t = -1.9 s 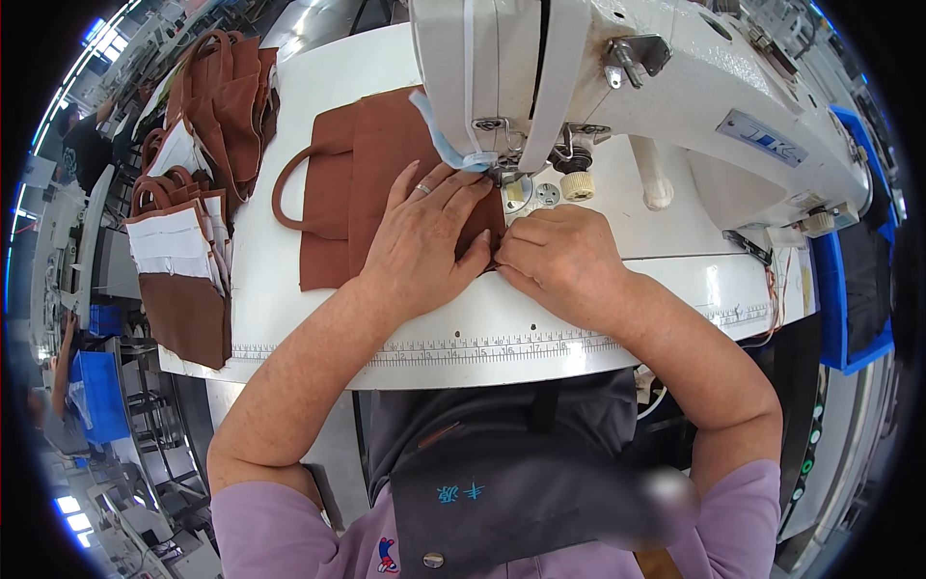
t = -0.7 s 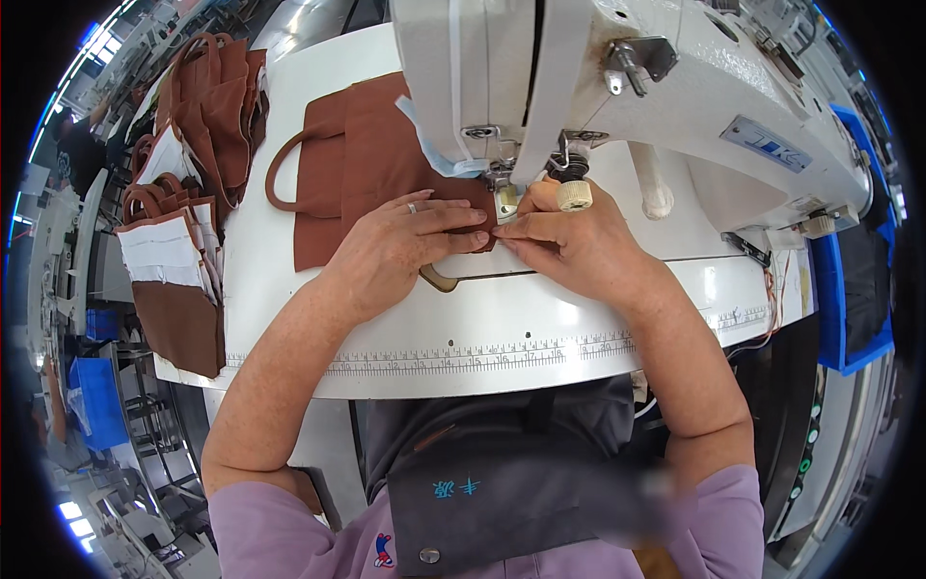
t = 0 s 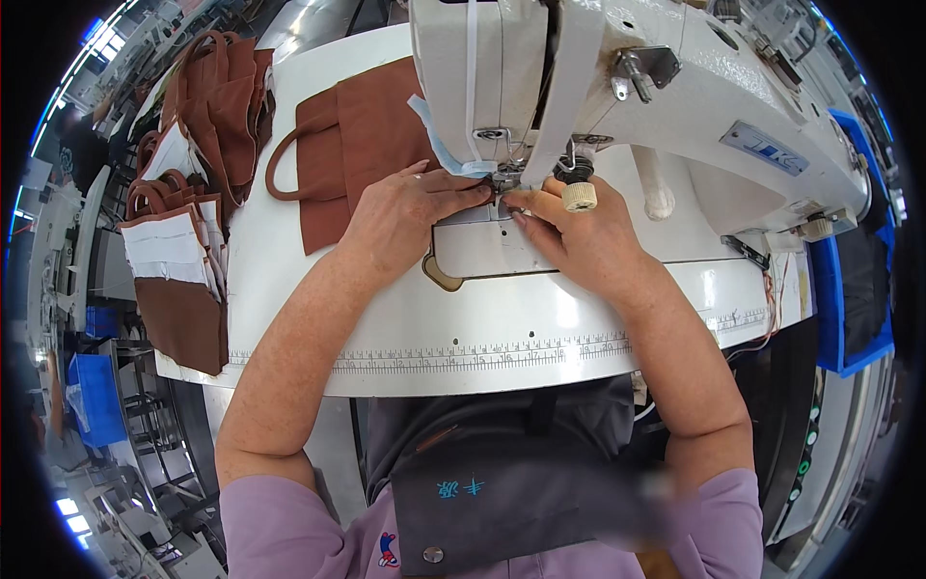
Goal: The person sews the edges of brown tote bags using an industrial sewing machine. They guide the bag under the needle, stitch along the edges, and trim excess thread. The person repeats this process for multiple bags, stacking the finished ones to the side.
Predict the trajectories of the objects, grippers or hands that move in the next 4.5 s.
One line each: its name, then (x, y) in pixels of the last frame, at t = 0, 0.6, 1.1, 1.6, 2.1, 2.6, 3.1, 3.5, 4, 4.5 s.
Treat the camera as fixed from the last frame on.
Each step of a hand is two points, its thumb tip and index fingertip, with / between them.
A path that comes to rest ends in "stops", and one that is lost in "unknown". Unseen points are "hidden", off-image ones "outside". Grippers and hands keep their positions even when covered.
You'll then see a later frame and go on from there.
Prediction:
brown tote bag panel with gold label: (388, 151) (365, 188) (362, 201) (373, 275) (386, 279) (385, 270) (378, 269) (382, 268) (386, 273) (389, 243)
left hand: (433, 206)/(481, 190) (451, 229)/(483, 188) (457, 232)/(479, 190) (478, 253)/(486, 203) (486, 246)/(480, 198) (491, 280)/(469, 270) (457, 270)/(454, 268) (474, 272)/(487, 249) (476, 290)/(489, 268) (480, 253)/(491, 233)
right hand: (524, 219)/(518, 205) (525, 219)/(510, 203) (521, 218)/(515, 203) (520, 216)/(508, 198) (523, 220)/(505, 200) (528, 271)/(515, 255) (517, 278)/(504, 262) (521, 288)/(509, 275) (531, 286)/(518, 272) (528, 250)/(513, 231)

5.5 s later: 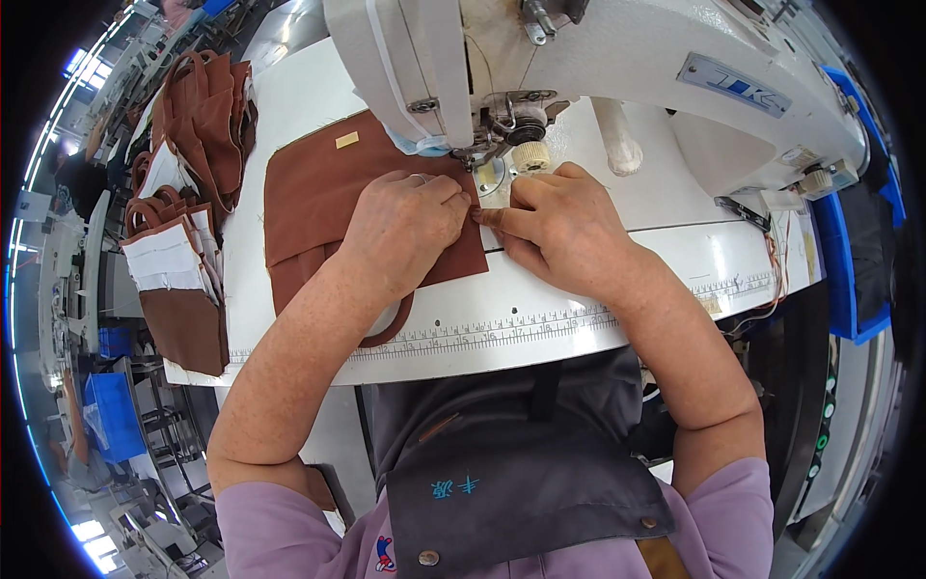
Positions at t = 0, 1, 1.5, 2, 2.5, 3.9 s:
brown tote bag panel with gold label: (370, 206) (370, 189) (364, 165) (347, 225) (370, 296) (315, 484)
left hand: (452, 219)/(455, 204) (451, 217)/(462, 181) (442, 186)/(452, 161) (410, 280)/(437, 240) (255, 395)/(259, 391) (315, 526)/(311, 523)
right hand: (503, 232)/(494, 222) (510, 221)/(491, 193) (509, 219)/(495, 191) (511, 206)/(496, 180) (526, 195)/(505, 173) (570, 146)/(547, 128)

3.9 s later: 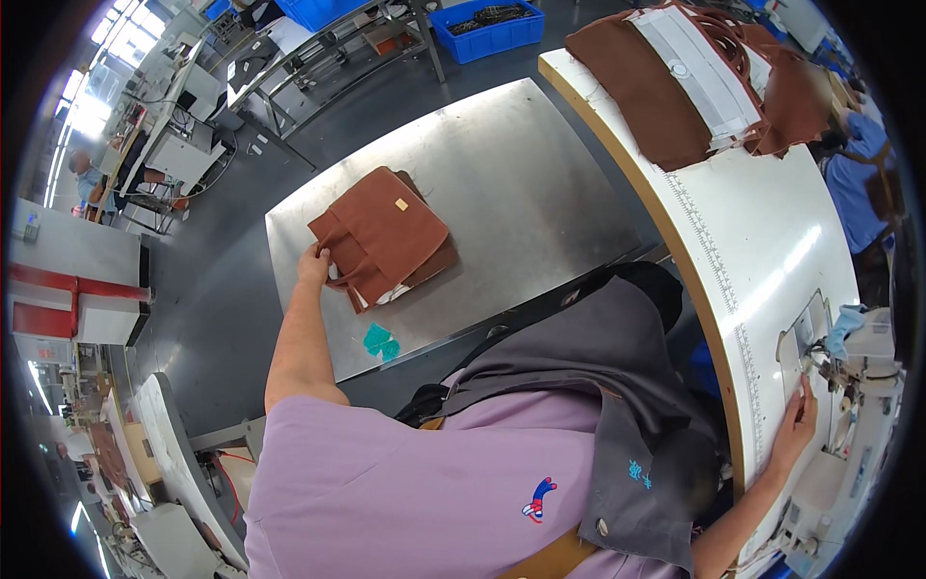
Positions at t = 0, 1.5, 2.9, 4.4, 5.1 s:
brown tote bag panel with gold label: (674, 84) (665, 84) (751, 335) (740, 319) (747, 322)
left hand: (328, 249)/(326, 243) (730, 67)/(721, 64) (852, 267)/(805, 273) (752, 378)/(757, 355) (759, 362)/(759, 353)
right hand: (799, 398)/(804, 379) (728, 319)/(740, 286) (797, 357)/(763, 321) (768, 373)/(774, 370) (771, 385)/(775, 375)

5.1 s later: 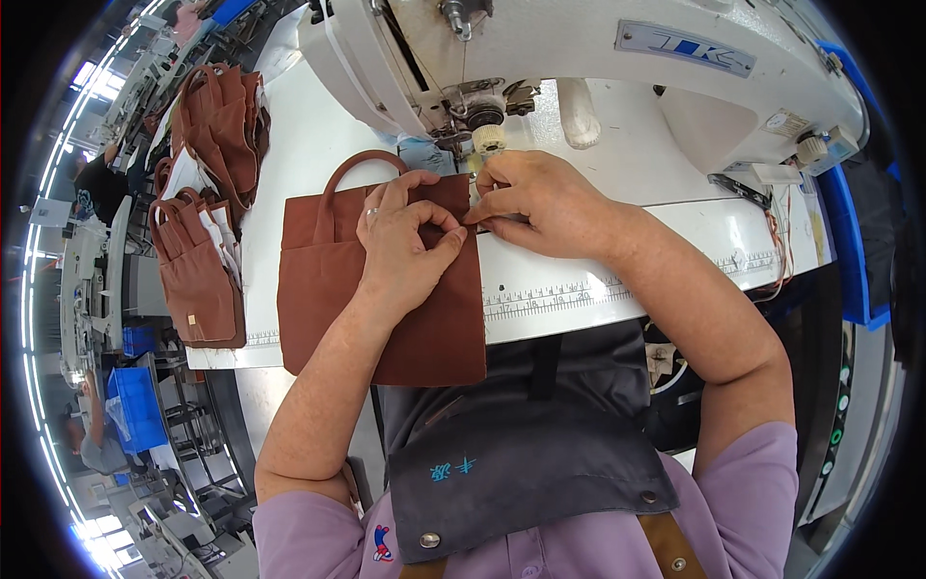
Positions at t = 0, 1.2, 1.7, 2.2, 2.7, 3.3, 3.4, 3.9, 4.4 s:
brown tote bag panel with gold label: (382, 281) (379, 268) (372, 271) (373, 271) (378, 244) (377, 233) (375, 233) (378, 228) (376, 221)
left hand: (460, 238)/(449, 236) (449, 207)/(438, 199) (429, 206)/(429, 182) (447, 239)/(447, 200) (451, 203)/(450, 171) (453, 190)/(450, 161) (452, 189)/(450, 160) stops
right hand: (492, 225)/(477, 221) (489, 226)/(475, 208) (490, 220)/(476, 208) (488, 221)/(474, 206) (485, 207)/(477, 177) (502, 175)/(485, 169) (503, 173)/(485, 167) (493, 179)/(480, 170) (513, 95)/(501, 123)

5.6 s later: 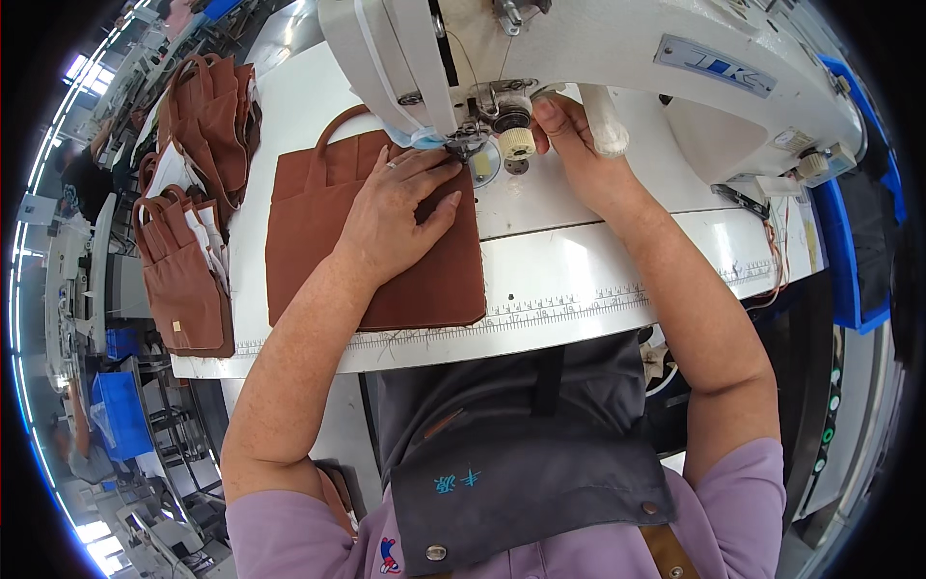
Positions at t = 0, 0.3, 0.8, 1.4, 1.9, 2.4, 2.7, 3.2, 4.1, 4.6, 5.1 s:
brown tote bag panel with gold label: (373, 232) (376, 222) (374, 222) (378, 220) (377, 222) (374, 222) (376, 219) (374, 222) (369, 221) (365, 211) (364, 204)
left hand: (450, 198)/(454, 165) (453, 185)/(451, 159) (454, 186)/(440, 168) (452, 221)/(439, 219) (438, 209)/(435, 214) (433, 208)/(435, 213) (420, 180)/(429, 179) (420, 141)/(431, 138) (409, 153)/(402, 145) (419, 247)/(425, 205) (431, 236)/(426, 185)
right hand: (526, 98)/(509, 126) (518, 118)/(511, 150) (499, 186)/(498, 175) (496, 208)/(487, 188) (494, 213)/(473, 197) (488, 221)/(479, 205) (493, 226)/(473, 199) (491, 207)/(470, 185) (487, 230)/(473, 213) (483, 223)/(470, 204) (484, 221)/(467, 197)

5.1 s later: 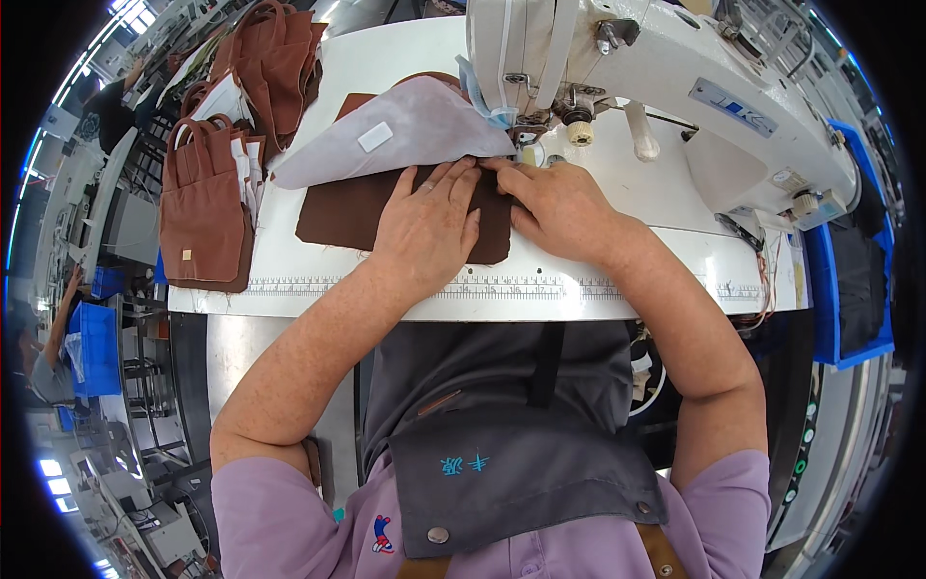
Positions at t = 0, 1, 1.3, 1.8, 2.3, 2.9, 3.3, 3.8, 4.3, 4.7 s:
left hand: (467, 213)/(472, 166) (452, 200)/(422, 137) (454, 199)/(432, 142) (466, 185)/(442, 137) (458, 185)/(427, 150) (404, 198)/(411, 157) (391, 190)/(405, 152) (432, 221)/(437, 199) (484, 174)/(486, 155) (455, 138)/(451, 107)
right hand: (517, 209)/(507, 185) (503, 210)/(503, 174) (496, 211)/(486, 154) (488, 209)/(485, 149) (499, 209)/(482, 159) (504, 208)/(482, 166) (509, 208)/(481, 166) (510, 214)/(482, 170) (523, 237)/(504, 197) (526, 238)/(504, 199)

